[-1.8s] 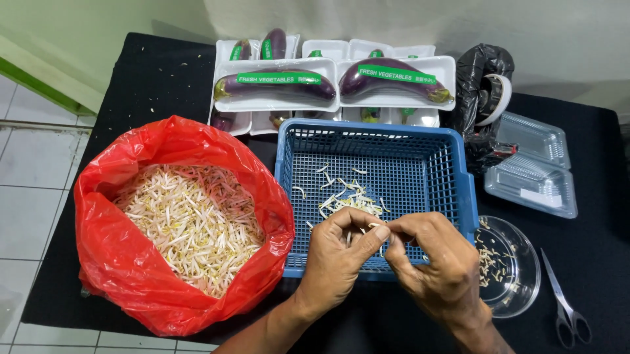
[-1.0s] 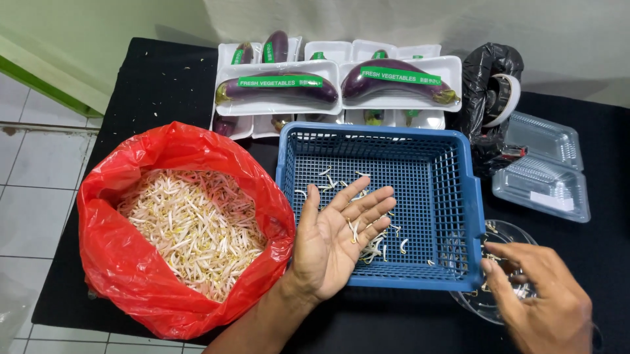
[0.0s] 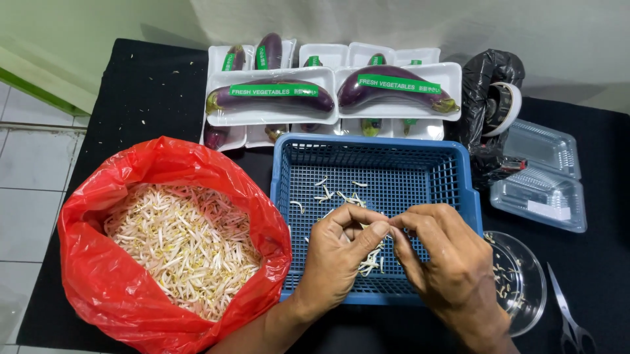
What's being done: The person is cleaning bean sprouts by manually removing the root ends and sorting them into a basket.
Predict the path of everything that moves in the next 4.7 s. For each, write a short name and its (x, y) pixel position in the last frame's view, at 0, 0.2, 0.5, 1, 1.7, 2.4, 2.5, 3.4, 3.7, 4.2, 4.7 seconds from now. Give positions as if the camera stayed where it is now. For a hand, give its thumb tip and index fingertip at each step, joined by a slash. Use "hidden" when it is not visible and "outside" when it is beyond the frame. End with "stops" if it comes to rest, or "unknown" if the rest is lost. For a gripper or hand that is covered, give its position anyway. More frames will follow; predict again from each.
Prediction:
bean sprout: hidden hidden hidden (356, 242) (357, 247) (386, 268) (390, 271) hidden hidden hidden hidden
left hand: (385, 225)/(387, 223) (386, 226)/(385, 227) (377, 220)/(384, 231) (343, 213)/(367, 193) (364, 251)/(354, 203) (388, 274)/(384, 273) (394, 275)/(386, 275) (217, 229)/(237, 221) (220, 224)/(234, 225) (215, 221)/(230, 225) (283, 259)/(284, 256)
right hand: (391, 227)/(401, 221) (392, 230)/(399, 226) (448, 233)/(445, 245) (465, 292)/(462, 274) (370, 265)/(370, 262) (389, 274)/(397, 265) (392, 272)/(403, 271) (510, 246)/(507, 217) (479, 255)/(476, 218) (487, 235)/(488, 207) (406, 270)/(398, 242)

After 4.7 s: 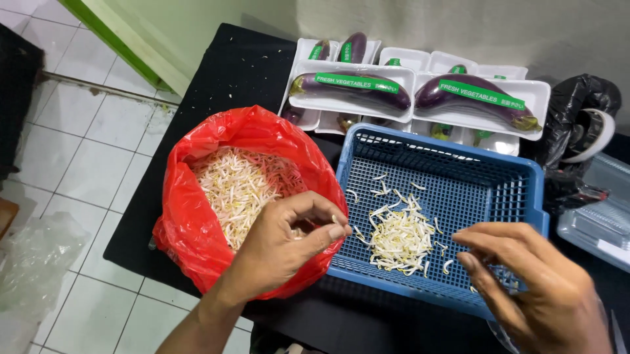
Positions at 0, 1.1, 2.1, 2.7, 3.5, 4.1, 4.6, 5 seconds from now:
bean sprout: (337, 221) (415, 257) hidden hidden hidden hidden hidden hidden
bean sprout: hidden hidden hidden (351, 229) (407, 242) (422, 251) hidden hidden
left hand: (345, 229)/(346, 227) (429, 268)/(425, 267) (275, 192)/(268, 185) (347, 229)/(348, 223) (413, 250)/(417, 237) (421, 251)/(416, 249) (273, 205)/(266, 193) (277, 195)/(271, 185)
right hand: (461, 267)/(457, 238) (432, 275)/(433, 276) (533, 278)/(542, 242) (400, 265)/(399, 245) (419, 245)/(423, 238) (430, 260)/(433, 258) (590, 312)/(603, 283) (547, 271)/(556, 239)

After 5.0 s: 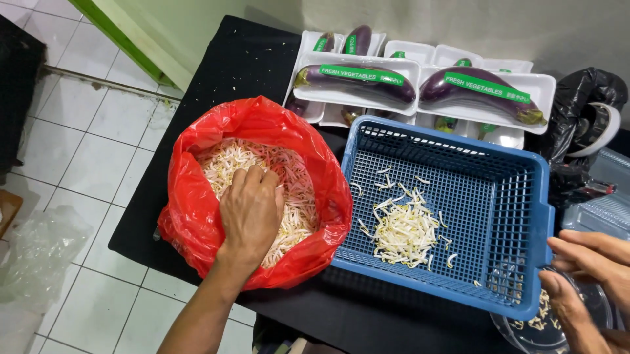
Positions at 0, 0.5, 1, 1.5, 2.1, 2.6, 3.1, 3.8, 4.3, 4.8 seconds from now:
bean sprout: hidden (403, 234) (398, 238) (427, 259) (428, 223) hidden hidden hidden hidden hidden
bean sprout: hidden hidden hidden hidden hidden hidden (271, 169) (405, 207) (420, 211) hidden
left hand: (279, 191)/(273, 180) (406, 237)/(404, 235) (411, 242)/(407, 240) (427, 265)/(424, 262) (427, 241)/(430, 218) (272, 169)/(273, 167) (289, 168)/(284, 165) (401, 215)/(400, 197) (420, 220)/(414, 206) (350, 217)/(354, 206)
right hand: (550, 267)/(559, 236) (417, 253)/(423, 227) (416, 248)/(421, 239) (437, 268)/(432, 267) (569, 317)/(580, 303) (557, 273)/(569, 235) (521, 263)/(529, 215) (414, 228)/(416, 204) (422, 214)/(431, 210) (596, 314)/(589, 301)

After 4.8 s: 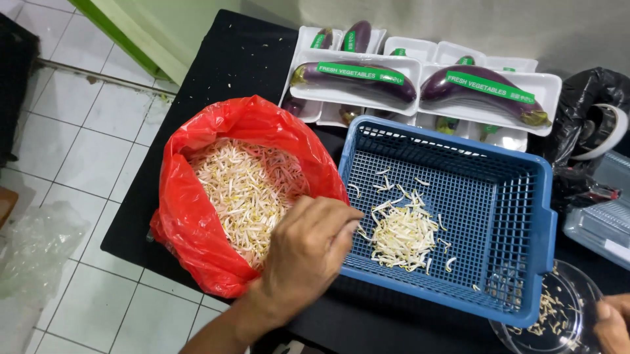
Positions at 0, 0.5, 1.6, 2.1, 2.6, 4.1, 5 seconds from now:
bean sprout: hidden hidden hidden (413, 210) (443, 207) hidden hidden
left hand: (353, 221)/(357, 209) (272, 183)/(276, 180) (293, 184)/(293, 173) (410, 208)/(421, 205) (410, 202)/(420, 192) (506, 175)/(522, 133) (456, 137)/(482, 126)
right hand: (598, 315)/(591, 302) (544, 295)/(563, 250) (555, 285)/(557, 238) (464, 254)/(467, 237) (462, 217)/(463, 212) (515, 216)/(531, 195) (539, 185)/(550, 179)

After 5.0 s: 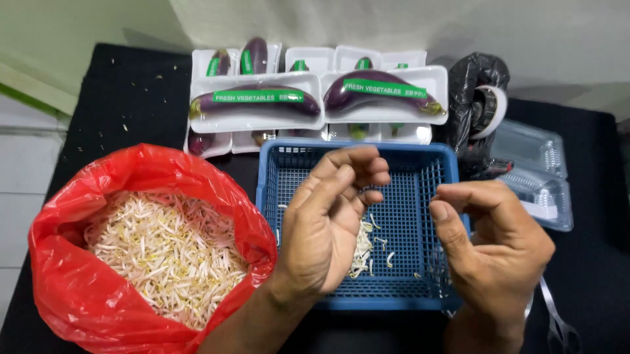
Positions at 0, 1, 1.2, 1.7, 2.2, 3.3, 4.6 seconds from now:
left hand: (348, 175)/(371, 157) (324, 197)/(361, 176) (370, 204)/(395, 193) (388, 224)/(379, 226) (322, 216)/(332, 223) (323, 218)/(340, 219) (347, 205)/(342, 213)
right hand: (435, 202)/(443, 194) (392, 234)/(396, 237) (401, 233)/(402, 243) (421, 224)/(413, 221) (388, 249)/(382, 238) (372, 244)/(380, 248) (380, 244)/(386, 247)

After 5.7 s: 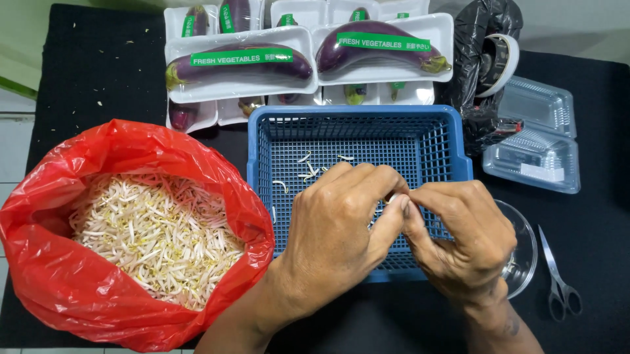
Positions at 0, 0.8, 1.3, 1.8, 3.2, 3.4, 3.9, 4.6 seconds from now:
bean sprout: hidden hidden hidden hidden (243, 235) (323, 240) (344, 239) hidden
left hand: (402, 201)/(395, 202) (336, 224)/(351, 196) (184, 225)/(196, 211) (177, 201)/(189, 208) (242, 235)/(243, 230) (320, 246)/(317, 238) (342, 241)/(339, 233) (152, 221)/(163, 199)
right hand: (401, 198)/(410, 196) (518, 248)/(501, 262) (497, 231)/(497, 194) (488, 229)/(487, 189) (380, 245)/(371, 221) (343, 261)/(340, 222) (343, 246)/(349, 238) (527, 222)/(523, 206)

